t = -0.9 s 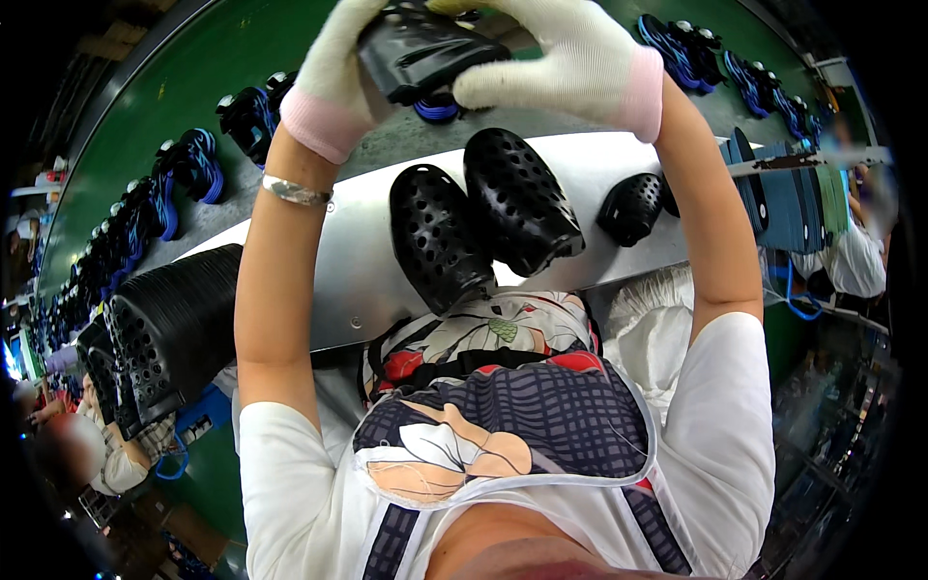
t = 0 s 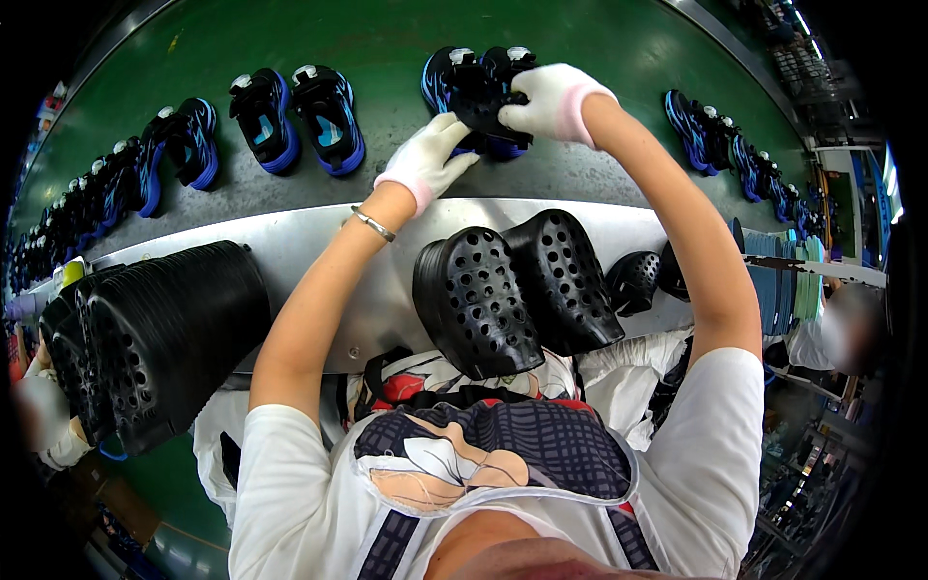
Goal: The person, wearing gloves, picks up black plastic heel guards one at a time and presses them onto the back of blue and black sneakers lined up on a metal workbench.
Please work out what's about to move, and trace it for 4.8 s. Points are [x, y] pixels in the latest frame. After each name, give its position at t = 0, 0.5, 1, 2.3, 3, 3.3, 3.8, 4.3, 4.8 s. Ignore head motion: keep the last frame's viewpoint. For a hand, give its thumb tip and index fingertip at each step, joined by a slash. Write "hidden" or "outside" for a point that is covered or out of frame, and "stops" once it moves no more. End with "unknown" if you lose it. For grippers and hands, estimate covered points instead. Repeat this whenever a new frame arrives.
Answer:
black perforated plastic guard: hidden hidden hidden [668, 244] [476, 98] [463, 81] [491, 100] hidden hidden
blue and black sneaker: [448, 87] [444, 90] [433, 91] [391, 88] stops
blue and black sneaker: [509, 80] [509, 80] [509, 80] [509, 80] [479, 77] [466, 76] [450, 76] [448, 81] [437, 85]
left hand: [472, 155]/[475, 127] [478, 156]/[468, 141] [470, 161]/[462, 145] [417, 131]/[420, 105] [450, 59]/[499, 76] [448, 64]/[473, 66] [478, 136]/[468, 121] [474, 142]/[466, 137] [464, 142]/[452, 133]
right hand: [512, 116]/[532, 111] [475, 119]/[477, 108] [477, 116]/[468, 106] [669, 271]/[678, 256] [522, 138]/[526, 104] [480, 120]/[507, 116] [510, 96]/[542, 112] [456, 99]/[474, 103] [456, 104]/[460, 98]

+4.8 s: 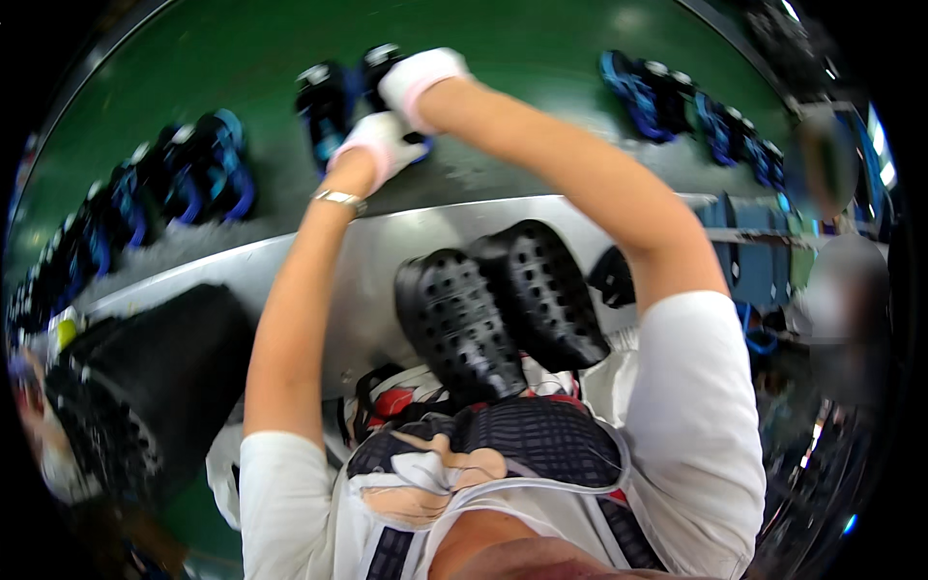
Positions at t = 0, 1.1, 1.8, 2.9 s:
blue and black sneaker: [326, 110] [312, 114] [306, 106] [290, 118]
blue and black sneaker: [387, 90] [373, 105] [369, 93] [353, 102]
pair of blue and black sneakers: [645, 96] [620, 95] [543, 139] [543, 139]
left hand: [423, 147]/[410, 138] [399, 153]/[381, 136] [394, 131]/[377, 108] [387, 135]/[383, 114]
right hand: [409, 110]/[413, 101] [628, 98]/[633, 96] [645, 218]/[650, 215] [611, 274]/[636, 254]

